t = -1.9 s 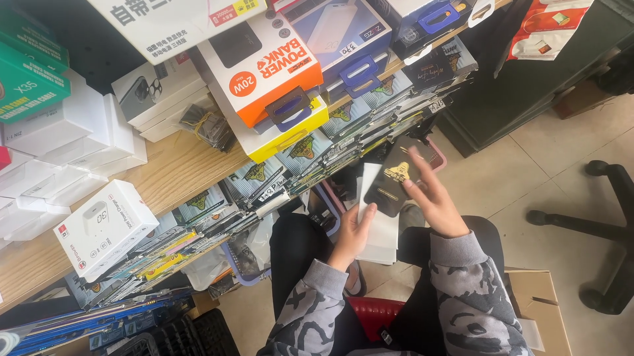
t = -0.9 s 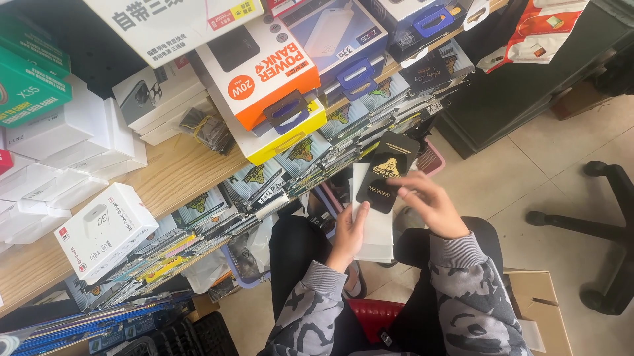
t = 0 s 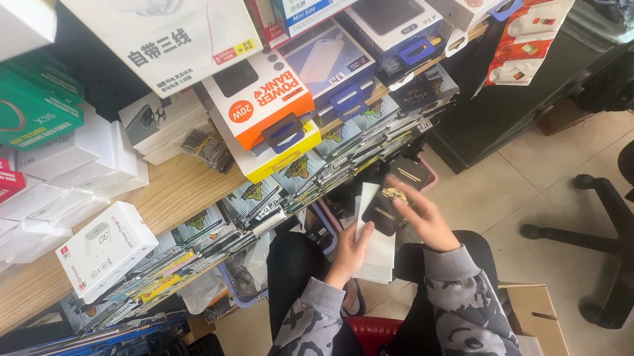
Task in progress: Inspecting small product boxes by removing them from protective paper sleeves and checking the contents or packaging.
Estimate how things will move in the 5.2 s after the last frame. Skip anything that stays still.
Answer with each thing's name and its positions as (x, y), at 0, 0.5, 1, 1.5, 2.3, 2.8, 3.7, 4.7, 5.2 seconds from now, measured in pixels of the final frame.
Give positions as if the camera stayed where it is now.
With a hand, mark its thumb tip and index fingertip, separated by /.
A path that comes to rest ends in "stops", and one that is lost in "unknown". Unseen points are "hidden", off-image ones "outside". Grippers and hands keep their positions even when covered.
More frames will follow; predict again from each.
black screen protector with gold logo: (395, 196) (390, 192) (401, 199) (391, 190) (383, 189) (396, 197) (386, 193) (400, 202) (392, 197)
right hand: (391, 202)/(387, 181) (375, 226)/(364, 201) (412, 189)/(412, 162) (379, 232)/(359, 218) (376, 230)/(360, 218) (411, 189)/(418, 158) (398, 203)/(390, 179) (408, 192)/(411, 161) (388, 213)/(374, 196)

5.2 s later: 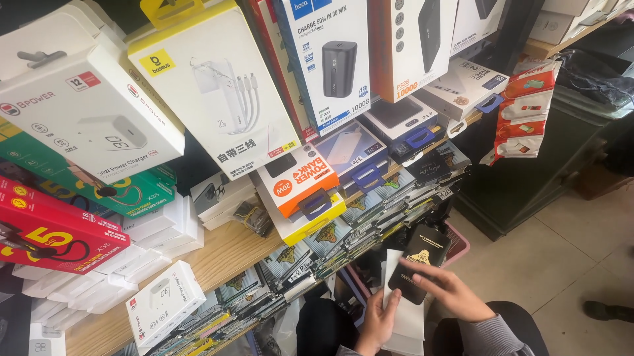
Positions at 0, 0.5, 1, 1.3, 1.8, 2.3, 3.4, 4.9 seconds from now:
black screen protector with gold logo: (419, 263) (420, 260) (416, 272) (438, 248) (433, 248) (427, 255) hidden hidden
white paper sleeve: (404, 302) (406, 303) (411, 317) (406, 309) (410, 314) (411, 321) (406, 316) outside
stack of white paper sleeves: (404, 344) (406, 344) (387, 271) (383, 272) (388, 277) (392, 276) (392, 271) (413, 300)
left hand: (398, 291)/(403, 298) (400, 291)/(403, 303) (388, 279)/(400, 296) (394, 284)/(403, 290) (401, 289)/(410, 292) (401, 289)/(410, 293) (402, 283)/(397, 285) (403, 284)/(419, 289)
right hand: (416, 279)/(401, 261) (427, 263)/(426, 249) (415, 270)/(413, 254) (441, 251)/(446, 243) (436, 255)/(438, 239) (429, 253)/(429, 253) (413, 287)/(407, 280) outside

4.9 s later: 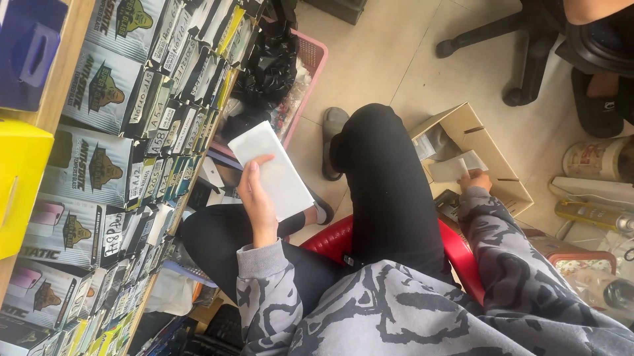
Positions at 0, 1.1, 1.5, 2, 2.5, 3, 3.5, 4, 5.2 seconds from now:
stack of white paper sleeves: (272, 172) (250, 183) (249, 187) (263, 208) (271, 211) (263, 220) (262, 213) (275, 213) (275, 211)
black screen protector with gold logo: hidden hidden hidden hidden hidden (268, 105) (290, 59) (246, 133) (236, 133)
white paper sleeve: (274, 170) (253, 181) (253, 183) (242, 159) (260, 163) (259, 172) (254, 163) (254, 173) (247, 170)
left hand: (251, 164)/(274, 154) (242, 176)/(240, 164) (238, 182)/(224, 161) (233, 180)/(225, 159) (253, 182)/(260, 164) (250, 177)/(265, 186) (241, 174)/(258, 176) (243, 172)/(263, 179) (235, 175)/(257, 174)
right hand: (464, 175)/(466, 172) (245, 112)/(240, 98) (243, 134)/(238, 114) (249, 111)/(245, 104) (262, 104)/(260, 121) (270, 79)/(267, 81) (307, 44)/(304, 42) (229, 118)/(251, 121) (229, 167)/(205, 140)

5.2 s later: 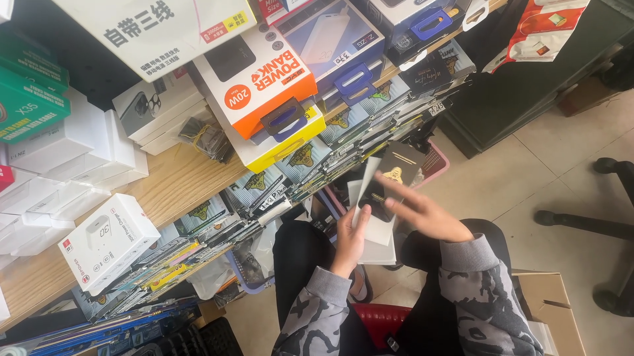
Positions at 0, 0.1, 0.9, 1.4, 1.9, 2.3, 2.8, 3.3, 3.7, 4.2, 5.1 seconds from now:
black screen protector with gold logo: (392, 181) (389, 178) (384, 176) (395, 182) (381, 174) (386, 178) (388, 179) (402, 187) (392, 180) (400, 186) (395, 182)
right hand: (384, 198)/(373, 174) (378, 210)/(362, 196) (380, 210)/(362, 204) (411, 176)/(414, 145) (379, 219)/(364, 217) (403, 182)/(394, 166) (380, 210)/(366, 191) (412, 171)/(411, 144) (380, 215)/(365, 194) (406, 176)/(411, 141) (408, 175)/(413, 142)

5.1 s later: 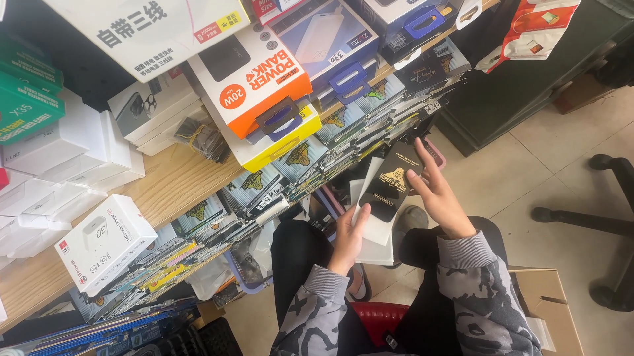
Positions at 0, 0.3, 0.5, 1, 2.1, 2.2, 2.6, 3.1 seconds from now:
black screen protector with gold logo: (392, 180) (380, 175) (378, 173) (391, 180) stops
right hand: (405, 173)/(410, 140) (382, 206)/(365, 191) (380, 221)/(362, 216) (405, 173)/(409, 140) (394, 185)/(390, 154) (381, 202)/(370, 174) (392, 186)/(379, 168) (379, 215)/(361, 196)

